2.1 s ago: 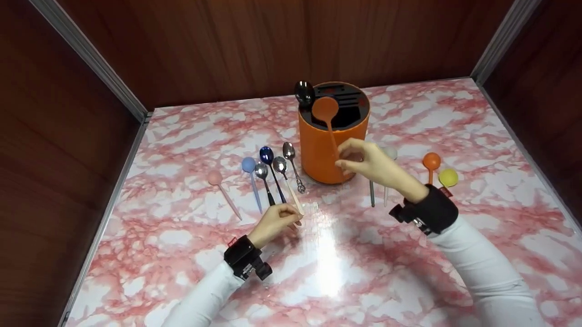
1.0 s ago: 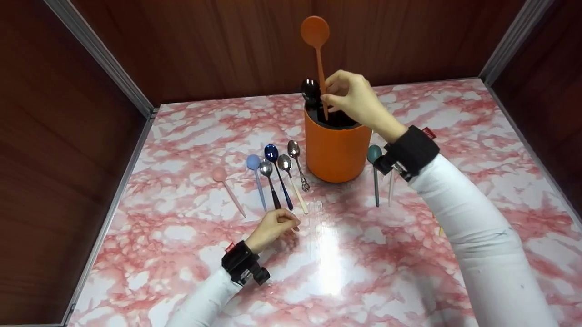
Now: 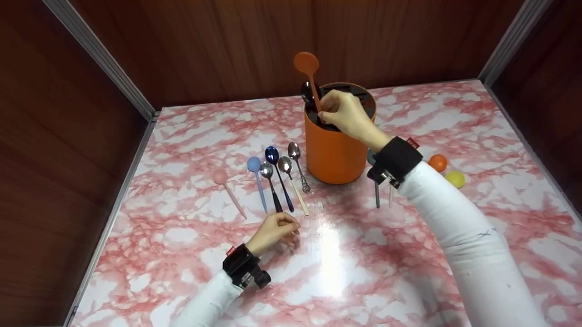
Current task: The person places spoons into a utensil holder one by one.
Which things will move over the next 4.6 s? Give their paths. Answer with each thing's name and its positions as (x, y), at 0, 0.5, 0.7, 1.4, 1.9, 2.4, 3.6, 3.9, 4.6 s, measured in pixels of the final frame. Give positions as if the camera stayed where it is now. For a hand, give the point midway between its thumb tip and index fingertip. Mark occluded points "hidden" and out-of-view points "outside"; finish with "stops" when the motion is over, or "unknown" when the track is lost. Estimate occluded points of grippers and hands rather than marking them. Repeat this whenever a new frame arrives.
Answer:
brownish-orange plastic spoon: (313, 85) (325, 109) stops
left hand: (303, 223) (304, 223) (305, 222) (307, 222) (302, 217) (298, 212) (280, 176) (277, 175) (271, 174)
right hand: (324, 108) (334, 109) (336, 110) (340, 142) (351, 174) (362, 194) (374, 214) (376, 216) (380, 220)

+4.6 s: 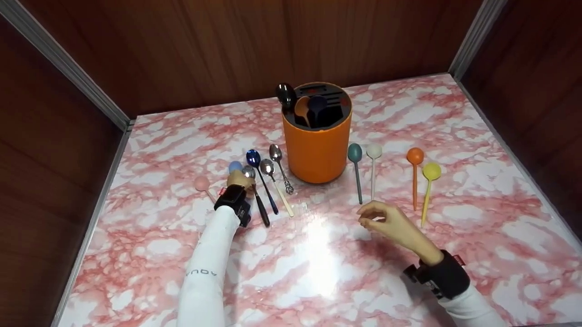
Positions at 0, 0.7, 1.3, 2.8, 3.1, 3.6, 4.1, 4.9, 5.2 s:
steel spoon with dark handle: (257, 197) (259, 196) (258, 194) (274, 187) (292, 177) (284, 179) (287, 192) (309, 195) (315, 196)
left hand: (255, 177) (257, 181) (257, 181) (266, 178) (271, 177) (283, 179) (292, 181) (308, 182) (313, 182)
right hand: (362, 215) (367, 219) (369, 220) (365, 220) (362, 218) (355, 216) (350, 213) (337, 214) (333, 215)

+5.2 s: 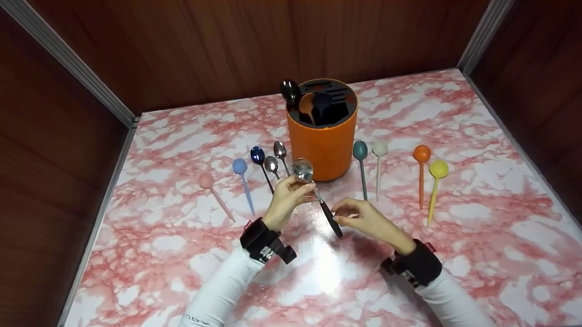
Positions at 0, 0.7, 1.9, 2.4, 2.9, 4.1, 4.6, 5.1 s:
steel spoon with dark handle: (319, 199) (325, 202) (328, 195) (334, 174) (337, 149) (321, 89) (313, 68) (306, 72)
left hand: (318, 181) (326, 186) (317, 193) (309, 199) (308, 203) (310, 209) stops
right hand: (338, 213) (335, 213) (336, 206) (340, 188) (340, 166) (325, 114) (317, 91) (311, 92)

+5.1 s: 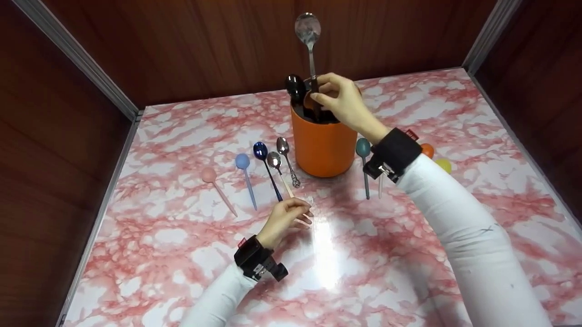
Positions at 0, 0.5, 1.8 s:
steel spoon with dark handle: (312, 67) (304, 82) (296, 101)
right hand: (316, 88) (313, 99) (315, 107)

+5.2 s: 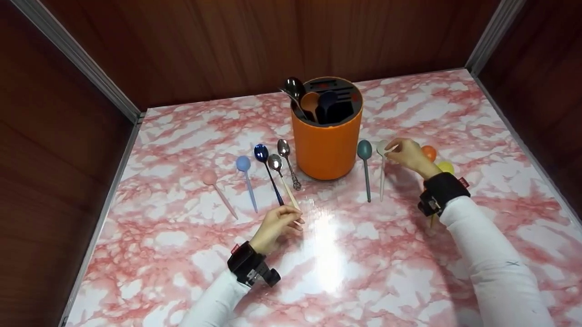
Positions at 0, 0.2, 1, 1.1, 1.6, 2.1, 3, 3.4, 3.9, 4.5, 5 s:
off-white plastic spoon: (383, 167) (383, 167) (383, 167) (382, 167) (382, 167) (384, 166) (391, 157) (393, 146) (397, 129) (398, 111) (395, 92)
left hand: (307, 212) (306, 213) (303, 218) (302, 219) stops
right hand: (390, 150) (390, 154) (388, 163) (388, 164) (386, 167) (387, 166) (394, 150) (396, 140) (400, 125) (401, 108) (398, 92)

